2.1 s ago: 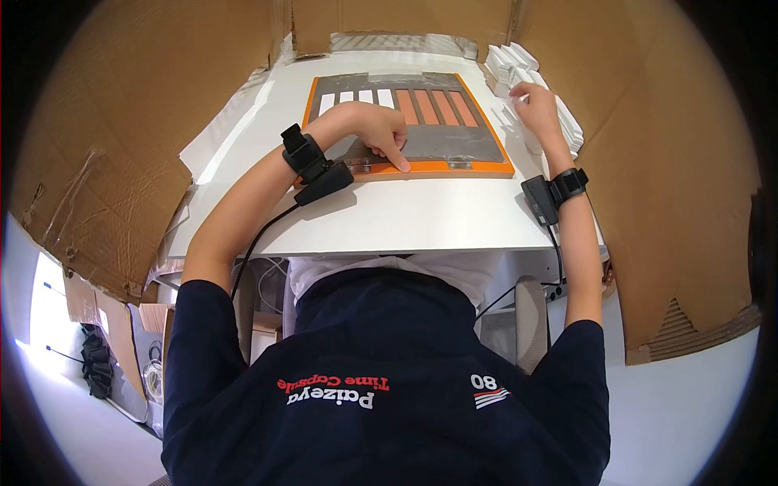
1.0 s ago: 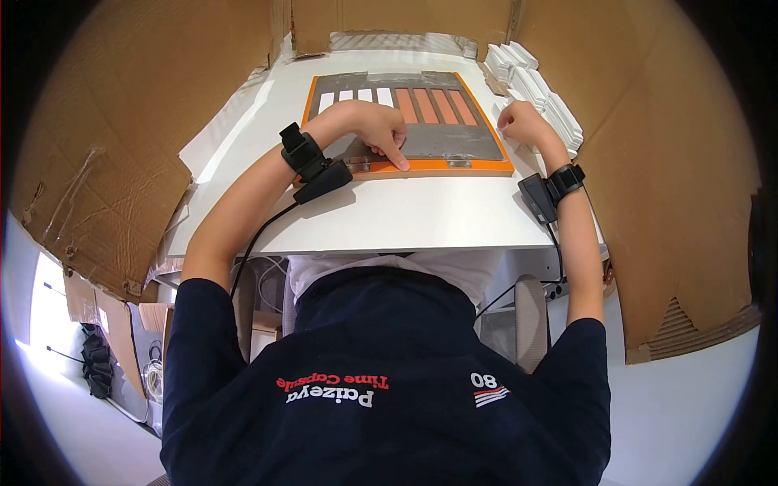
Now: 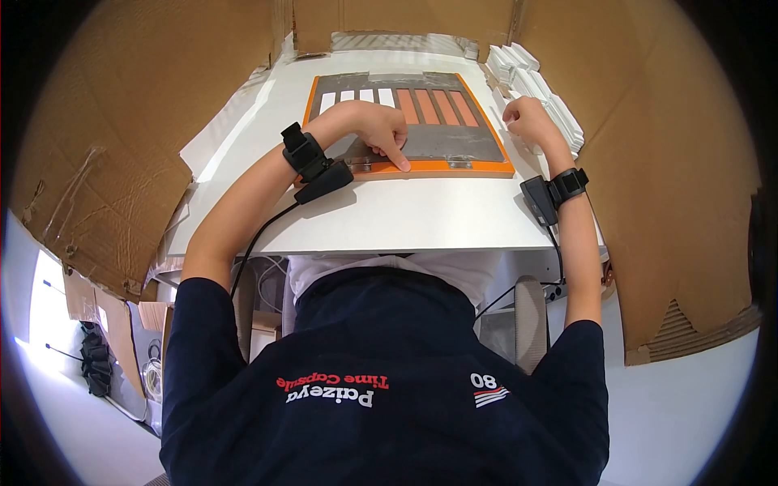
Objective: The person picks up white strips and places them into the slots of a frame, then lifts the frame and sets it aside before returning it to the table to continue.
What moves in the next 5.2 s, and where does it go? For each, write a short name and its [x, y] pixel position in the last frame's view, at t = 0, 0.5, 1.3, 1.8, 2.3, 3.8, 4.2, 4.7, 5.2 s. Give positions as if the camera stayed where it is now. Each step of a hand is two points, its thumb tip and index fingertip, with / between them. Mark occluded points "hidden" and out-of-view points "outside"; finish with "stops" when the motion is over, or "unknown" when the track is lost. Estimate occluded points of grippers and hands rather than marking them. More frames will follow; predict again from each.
white strip: [502, 111] [502, 110] [437, 93] [429, 97] [406, 100] stops
left hand: [406, 173]/[385, 153] [406, 174]/[386, 153] [436, 102]/[427, 98] [436, 116]/[422, 99] [406, 107]/[398, 91] [408, 110]/[405, 105] [411, 114]/[406, 109] stops
right hand: [515, 125]/[508, 122] [510, 119]/[506, 115] [470, 140]/[447, 100] [474, 161]/[441, 104] [461, 135]/[446, 113] [462, 144]/[447, 126] stops

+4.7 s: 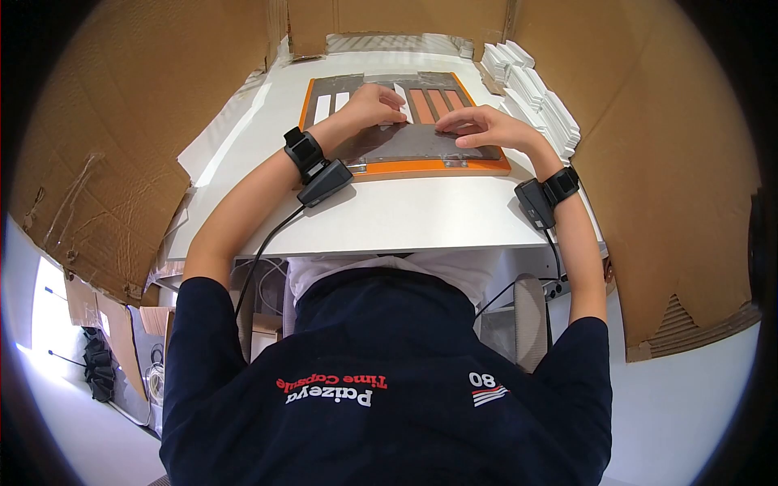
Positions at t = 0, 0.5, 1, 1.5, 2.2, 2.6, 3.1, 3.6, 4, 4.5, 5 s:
white strip: hidden hidden hidden hidden [518, 98] [516, 97] [501, 88] [497, 121] [494, 111] stops
left hand: [403, 118]/[400, 106] [403, 119]/[401, 109] [408, 129]/[405, 115] [416, 136]/[409, 119] [436, 160]/[405, 155] stops
right hand: [457, 146]/[440, 126] [456, 145]/[440, 126] [463, 111]/[456, 106] [505, 87]/[505, 82] [528, 107]/[527, 98] [528, 109]/[527, 102] [515, 98]/[511, 86] [510, 136]/[499, 121] [503, 130]/[496, 113] [501, 127]/[498, 114] [495, 120]/[496, 113]

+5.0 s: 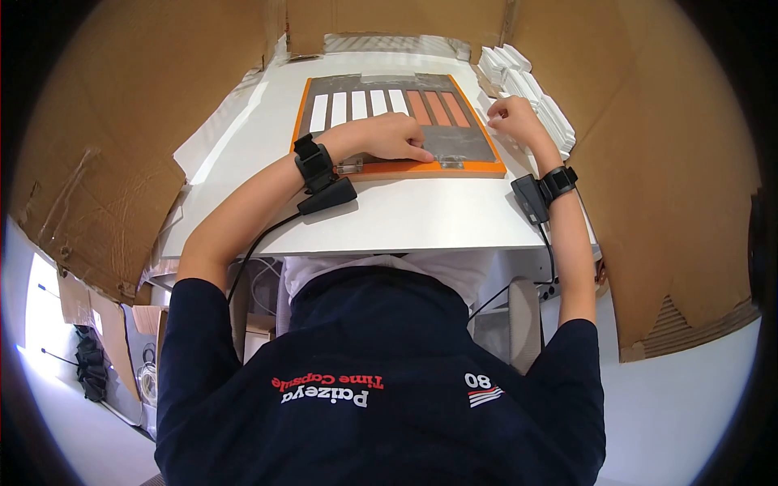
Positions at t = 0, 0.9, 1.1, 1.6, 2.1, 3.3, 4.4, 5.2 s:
white strip: [489, 109] [488, 116] [486, 120] [486, 118] [485, 119] [458, 103] stops
left hand: [433, 159]/[402, 156] [434, 161]/[402, 157] [434, 161]/[402, 157] [433, 159]/[403, 157] [431, 160]/[400, 155] [433, 160]/[401, 156] [213, 80]/[215, 86] [196, 102]/[199, 103]
right hand: [492, 123]/[493, 115] [494, 128]/[491, 120] [496, 140]/[490, 127] [497, 139]/[489, 123] [495, 137]/[488, 123] [466, 121]/[462, 108] [464, 120]/[462, 115] [466, 120]/[463, 117]

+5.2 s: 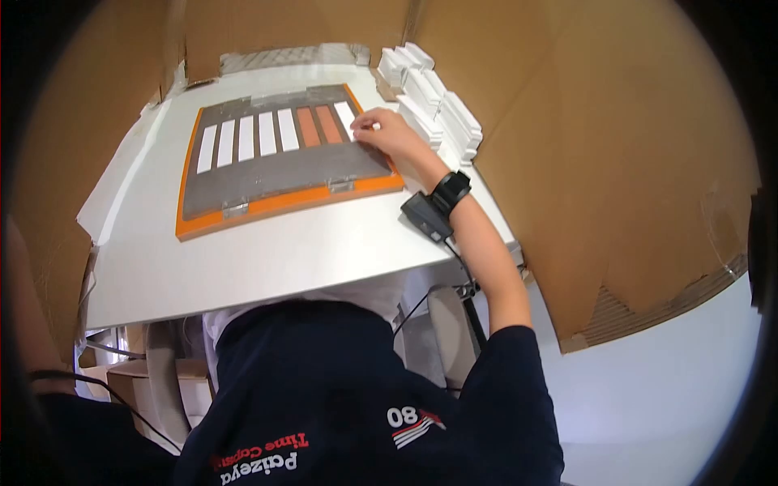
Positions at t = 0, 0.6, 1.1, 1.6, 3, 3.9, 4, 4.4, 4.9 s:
left hand: [79, 171]/[84, 169] [78, 187]/[83, 184] [69, 200]/[75, 193] [62, 206]/[66, 197] unknown
right hand: [357, 134]/[355, 130] [353, 138]/[353, 130] [356, 133]/[355, 127] [355, 136]/[354, 129] [356, 137]/[353, 130] [399, 98]/[397, 90] [411, 101]/[412, 92] [420, 113]/[420, 107] [422, 114]/[420, 105]

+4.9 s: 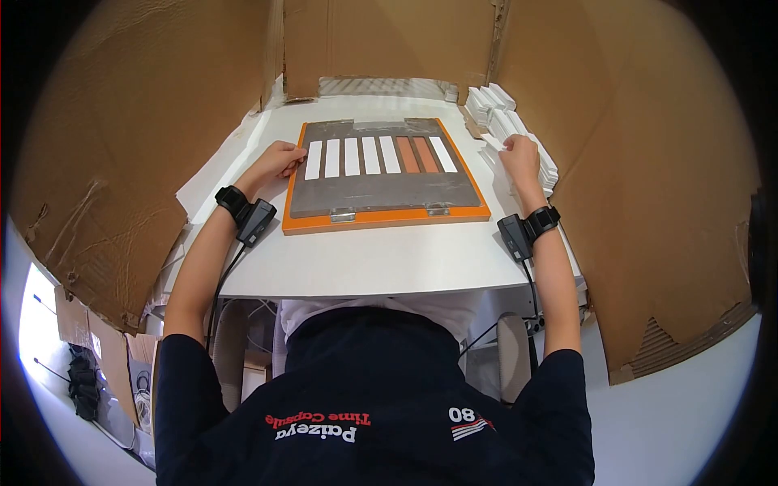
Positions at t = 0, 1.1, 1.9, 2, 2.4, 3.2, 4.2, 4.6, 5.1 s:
white strip: [494, 142] [489, 144] [479, 164] [478, 146] [476, 152] [474, 161] [457, 146] [438, 148] [436, 147]
right hand: [509, 152]/[508, 144] [498, 150]/[491, 140] [483, 173]/[479, 164] [484, 165]/[480, 154] [484, 172]/[480, 160] [481, 171]/[480, 165] [459, 160]/[454, 144] [444, 170]/[439, 151] [443, 175]/[437, 156]

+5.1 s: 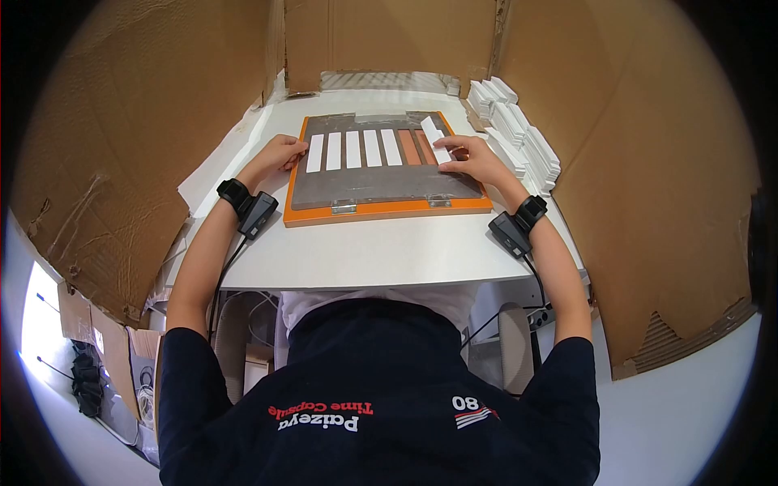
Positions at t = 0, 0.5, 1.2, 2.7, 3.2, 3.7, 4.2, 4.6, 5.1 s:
right hand: [442, 167]/[436, 148] [442, 157]/[433, 142] [441, 164]/[435, 148] [440, 161]/[434, 146] [439, 160]/[432, 145] [441, 162]/[434, 148] [440, 160]/[437, 143] [439, 166]/[434, 152] [497, 142]/[505, 133]

